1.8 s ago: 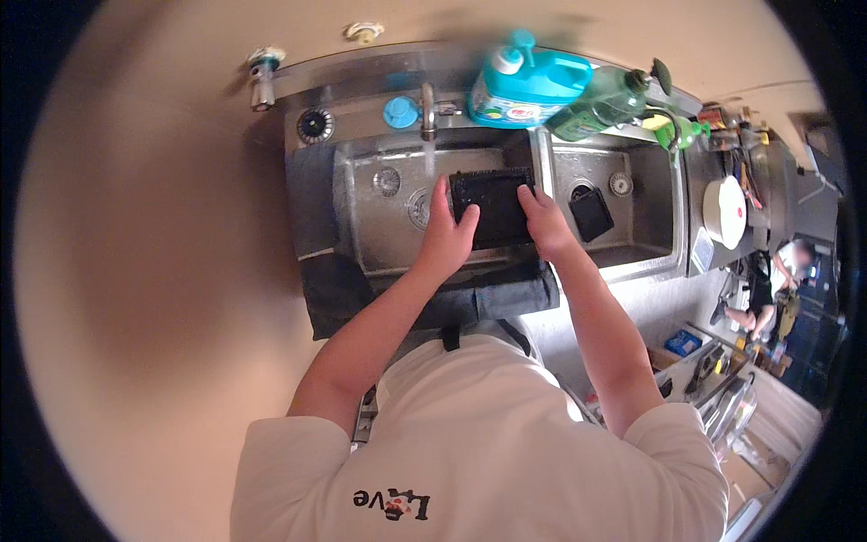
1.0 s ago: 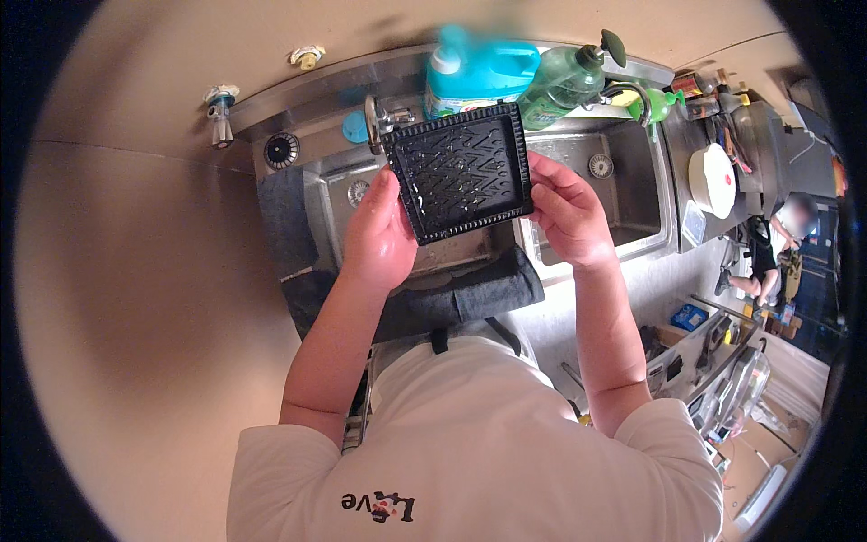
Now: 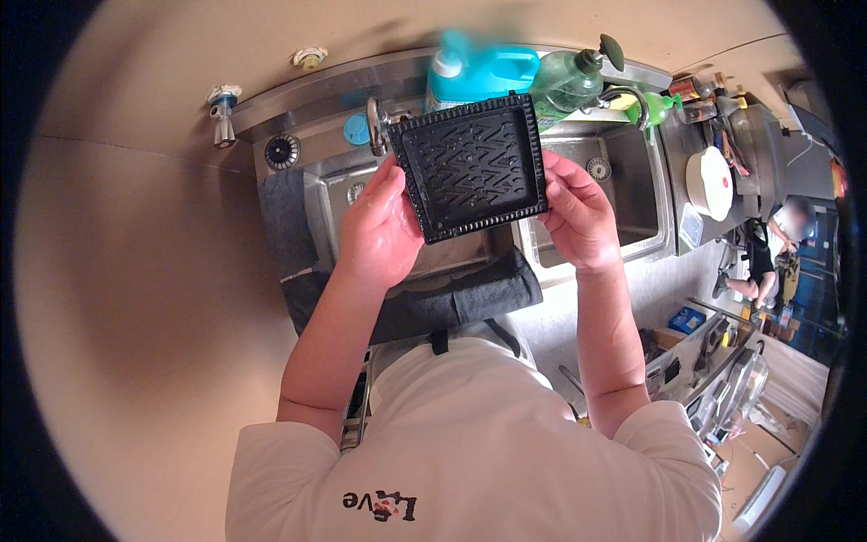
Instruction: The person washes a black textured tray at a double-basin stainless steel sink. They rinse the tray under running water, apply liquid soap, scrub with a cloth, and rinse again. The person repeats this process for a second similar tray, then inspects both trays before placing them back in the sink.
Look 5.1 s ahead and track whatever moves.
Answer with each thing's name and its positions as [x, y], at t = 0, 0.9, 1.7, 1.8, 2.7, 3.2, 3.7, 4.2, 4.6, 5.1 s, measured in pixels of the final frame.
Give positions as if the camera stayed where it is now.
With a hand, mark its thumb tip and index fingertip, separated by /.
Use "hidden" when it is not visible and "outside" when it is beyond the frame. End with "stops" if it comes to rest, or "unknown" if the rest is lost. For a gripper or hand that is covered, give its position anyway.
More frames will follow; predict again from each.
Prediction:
black textured square tray: [470, 168] [437, 186] [413, 203] [423, 208] [499, 181] [499, 175] [498, 182] [482, 189] [476, 185] [462, 184]
left hand: [398, 168]/[421, 141] [403, 187]/[407, 186] [377, 209]/[382, 201] [389, 211]/[396, 205] [445, 197]/[443, 171] [421, 205]/[417, 161] [415, 222]/[408, 174] [400, 235]/[392, 190] [392, 229]/[383, 183] [374, 228]/[363, 178]
right hand: [554, 185]/[539, 153] [461, 190]/[465, 177] [433, 206]/[437, 197] [442, 209]/[448, 200] [549, 193]/[544, 194] [583, 194]/[571, 188] [577, 201]/[571, 193] [571, 204]/[560, 192] [575, 198]/[557, 186] [569, 200]/[550, 183]

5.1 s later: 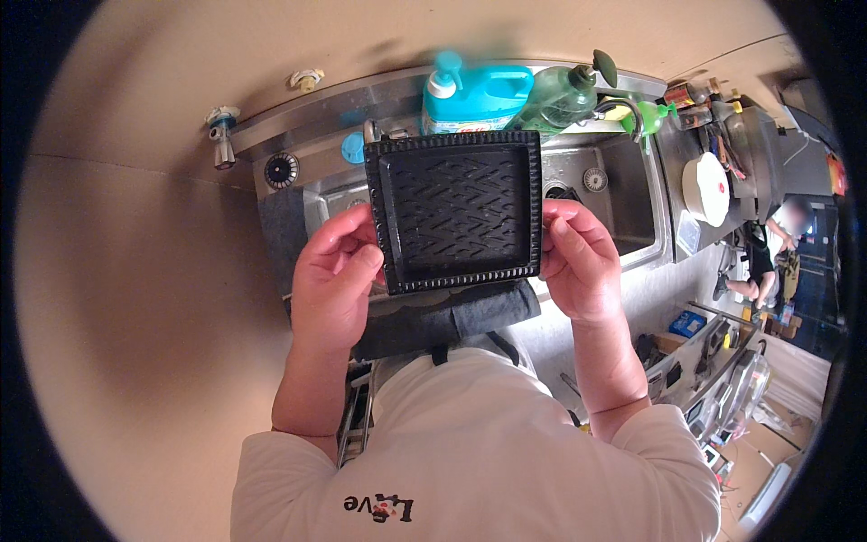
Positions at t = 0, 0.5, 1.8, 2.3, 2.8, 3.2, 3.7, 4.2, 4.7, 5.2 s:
black textured square tray: [457, 210] [439, 218] [443, 216] [440, 214] [429, 227] stops
left hand: [373, 254]/[361, 205] [365, 264]/[350, 212] [361, 260]/[350, 215] [355, 258]/[346, 216] [338, 254]/[335, 235] stops
right hand: [562, 222]/[543, 205] [537, 217]/[514, 203] [543, 225]/[529, 206] [542, 224]/[529, 204] [542, 236]/[524, 216] [542, 239]/[522, 219] [536, 242]/[522, 219] [529, 242]/[520, 220] [534, 235]/[518, 217] [536, 230]/[514, 210]

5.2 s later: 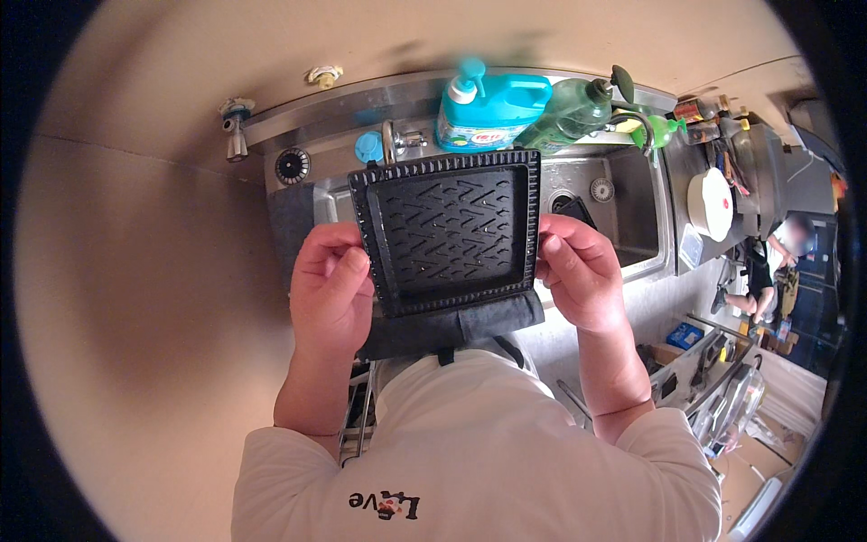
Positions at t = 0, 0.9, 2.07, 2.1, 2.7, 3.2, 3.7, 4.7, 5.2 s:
black textured square tray: [448, 230] [438, 233] [471, 171] [474, 181] [416, 252] [425, 267] [421, 263] [411, 257] [415, 256]
small dark scrubbing cloth: hidden hidden hidden hidden [508, 200] [444, 207] [432, 203] [431, 211] [457, 232]
left hand: [359, 257]/[353, 236] [395, 269]/[363, 248] [417, 225]/[378, 153] [415, 232]/[378, 161] [383, 278]/[364, 250] [401, 272]/[384, 254] [392, 267]/[378, 251] [388, 255]/[379, 246] [394, 246]/[388, 244]
right hand: [552, 240]/[531, 220] [519, 234]/[494, 212] [456, 230]/[461, 229] [459, 228]/[464, 227] [518, 199]/[515, 186] [441, 240]/[442, 219] [443, 234]/[439, 217] [439, 228]/[437, 221] [466, 235]/[464, 227]

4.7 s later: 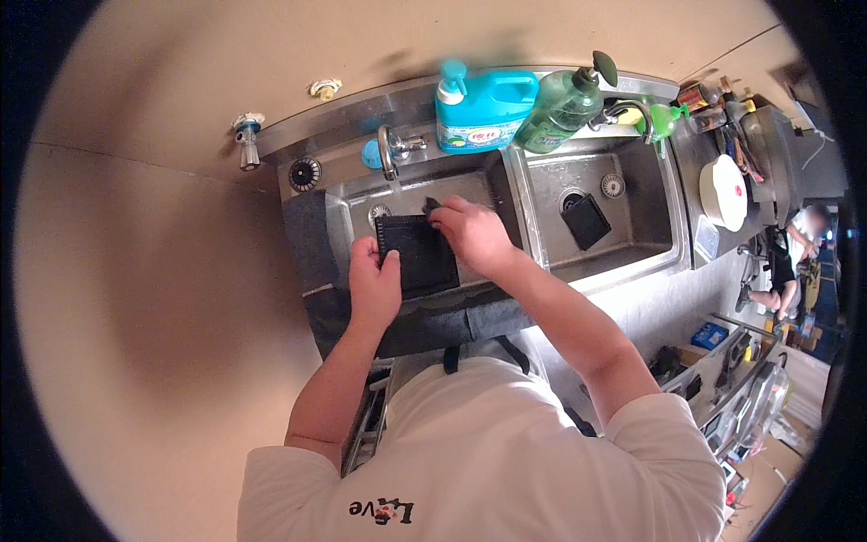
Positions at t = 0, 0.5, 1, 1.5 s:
small dark scrubbing cloth: [433, 210] [467, 233] stops
right hand: [442, 226]/[440, 219] [475, 236]/[474, 227] stops

